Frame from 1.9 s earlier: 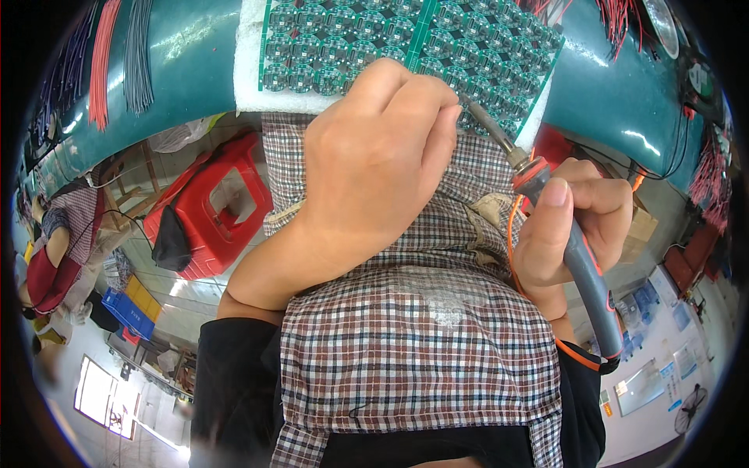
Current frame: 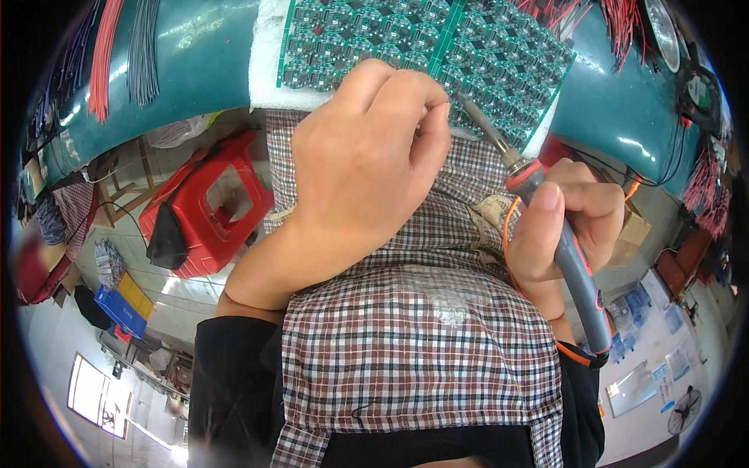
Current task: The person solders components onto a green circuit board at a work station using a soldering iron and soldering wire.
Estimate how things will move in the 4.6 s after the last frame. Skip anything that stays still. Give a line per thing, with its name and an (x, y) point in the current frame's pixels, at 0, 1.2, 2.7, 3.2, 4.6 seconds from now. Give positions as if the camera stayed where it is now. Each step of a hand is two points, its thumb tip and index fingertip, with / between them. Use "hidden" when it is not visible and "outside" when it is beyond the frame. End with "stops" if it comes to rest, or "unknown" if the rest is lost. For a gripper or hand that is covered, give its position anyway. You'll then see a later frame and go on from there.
grey and red soldering iron: (548, 214) (558, 205) (561, 194) (566, 198) (579, 203)
thin solder wire: (453, 98) (457, 80) (461, 75) (466, 78) (490, 86)
left hand: (435, 114)/(433, 107) (433, 89)/(437, 79) (435, 83)/(438, 77) (444, 86)/(447, 80) (464, 91)/(469, 86)
right hand: (526, 185)/(561, 196) (559, 182)/(573, 195) (563, 166)/(574, 180) (568, 177)/(578, 192) (580, 180)/(589, 194)

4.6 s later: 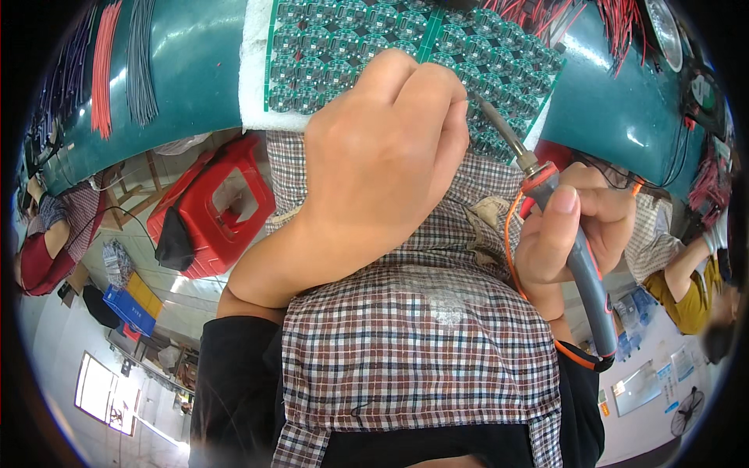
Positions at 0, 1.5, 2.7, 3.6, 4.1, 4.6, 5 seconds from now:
grey and red soldering iron: (561, 215) (560, 219) (566, 229) (565, 225) (563, 236) (561, 228) (565, 228)
thin solder wire: (472, 98) (482, 110) (482, 116) (492, 117) (484, 118) (490, 117) (496, 117)
green circuit board panel: (421, 61) (412, 63) (407, 63) (402, 64) (391, 67) stops
left hand: (446, 104)/(449, 99) (460, 115)/(462, 109) (461, 119)/(461, 112) (468, 122)/(472, 117) (460, 122)/(467, 118) (468, 123)/(468, 119) (475, 123)/(475, 119)
right hand: (562, 192)/(572, 206) (560, 198)/(572, 208) (568, 209)/(579, 222) (568, 205)/(576, 218) (565, 215)/(574, 227) (552, 203)/(577, 213) (557, 203)/(579, 215)

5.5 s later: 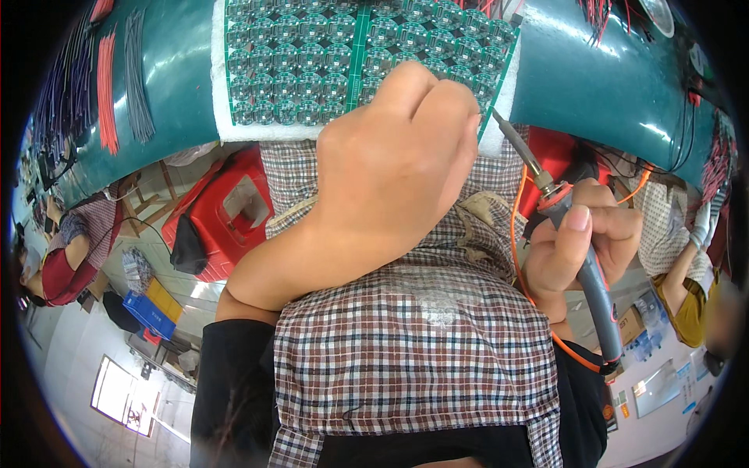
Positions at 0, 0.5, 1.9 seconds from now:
grey and red soldering iron: (572, 230) (559, 217) (556, 216)
right hand: (572, 206)/(590, 219) (557, 193)/(575, 203) (550, 191)/(573, 200)

